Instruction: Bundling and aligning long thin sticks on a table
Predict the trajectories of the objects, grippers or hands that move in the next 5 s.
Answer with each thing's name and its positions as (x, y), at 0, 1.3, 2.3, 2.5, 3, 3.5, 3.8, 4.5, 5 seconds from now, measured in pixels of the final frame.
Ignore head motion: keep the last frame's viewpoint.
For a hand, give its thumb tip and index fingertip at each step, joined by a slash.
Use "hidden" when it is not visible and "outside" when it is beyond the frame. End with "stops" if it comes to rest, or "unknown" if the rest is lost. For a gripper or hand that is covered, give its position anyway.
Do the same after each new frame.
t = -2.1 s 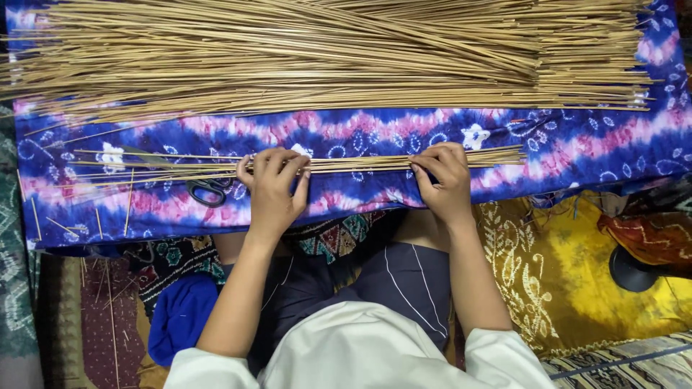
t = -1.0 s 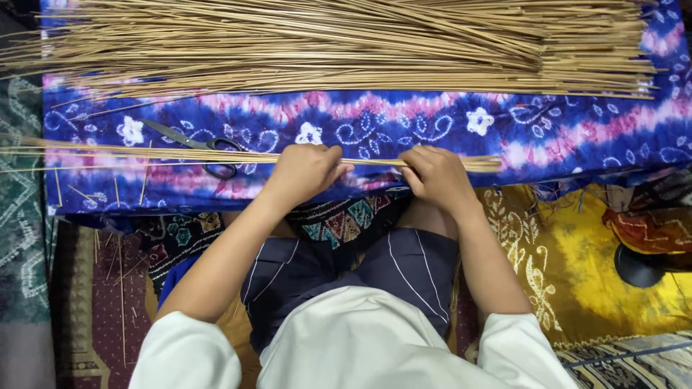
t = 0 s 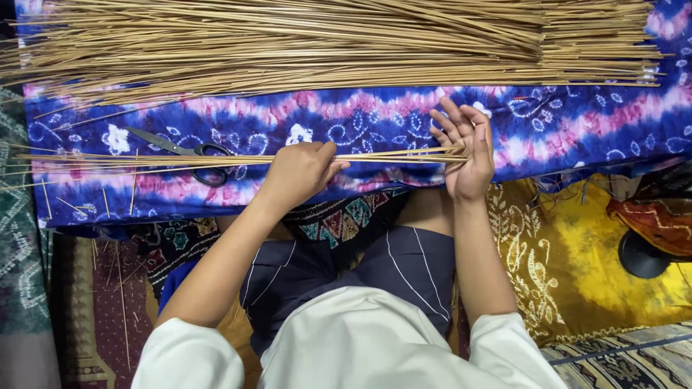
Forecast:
small bundle of thin sticks: (247, 160) (234, 162) (240, 161) (234, 161) (250, 160) (302, 132) (295, 135) (293, 147) (293, 147)
left hand: (344, 165)/(325, 160) (335, 158)/(319, 158) (337, 161)/(321, 161) (343, 159)/(327, 160) (355, 158)/(351, 146) (309, 139)/(305, 132) (309, 143)/(307, 136) (317, 105)/(316, 99) (318, 99)/(315, 97)
right hand: (484, 127)/(464, 107) (439, 148)/(447, 140) (490, 131)/(482, 110) (488, 119)/(455, 92) (398, 153)/(396, 143) (454, 125)/(456, 121) (454, 133)/(452, 125) (445, 105)/(444, 95) (432, 105)/(433, 99)

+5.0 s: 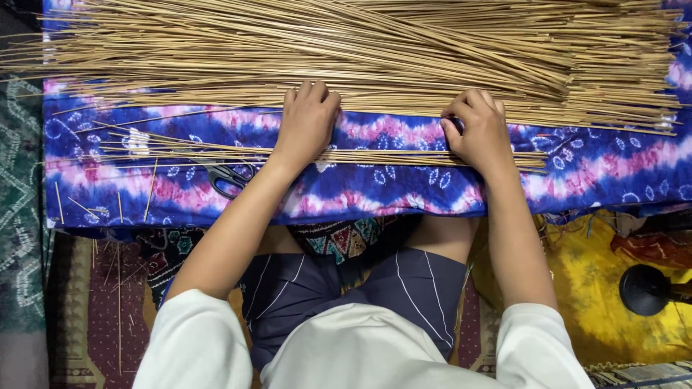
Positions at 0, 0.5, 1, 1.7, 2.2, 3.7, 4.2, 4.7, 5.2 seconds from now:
single long thin stick: hidden hidden (341, 132) (427, 148) (367, 159) (349, 162) (353, 164) (359, 173) (359, 173)
left hand: (336, 111)/(333, 108) (328, 116)/(330, 111) (273, 138)/(279, 139) (253, 139)/(250, 125) (318, 146)/(316, 126) (347, 163)/(352, 160) (351, 166)/(355, 163) (357, 173)/(346, 174) (355, 171)/(344, 177)
right hand: (444, 124)/(446, 118) (442, 114)/(446, 109) (489, 125)/(460, 100) (478, 124)/(452, 131) (438, 130)/(414, 145) (421, 163)/(412, 159) (428, 163)/(416, 161) stops

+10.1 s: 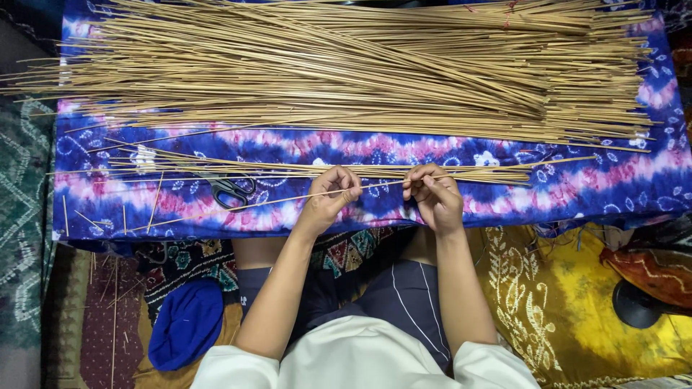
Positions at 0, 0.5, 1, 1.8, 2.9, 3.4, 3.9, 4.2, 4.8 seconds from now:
single long thin stick: (362, 187) (363, 187) (362, 186) (359, 184) (291, 173) (290, 178) (285, 184) stops
left hand: (361, 189)/(345, 191) (360, 188)/(347, 190) (358, 185)/(343, 190) (356, 183)/(342, 187) (348, 170)/(352, 170) (352, 176)/(358, 172) stops

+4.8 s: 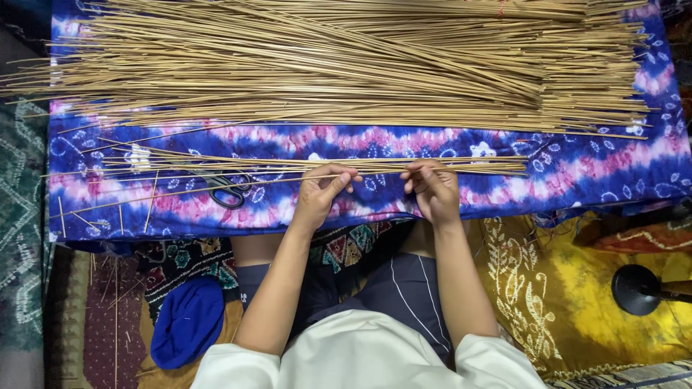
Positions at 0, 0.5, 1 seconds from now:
left hand: (351, 174)/(359, 171) (351, 172)/(359, 169) (338, 165)/(348, 164)
right hand: (426, 168)/(410, 167) (430, 164)/(412, 165) (445, 160)/(427, 160)

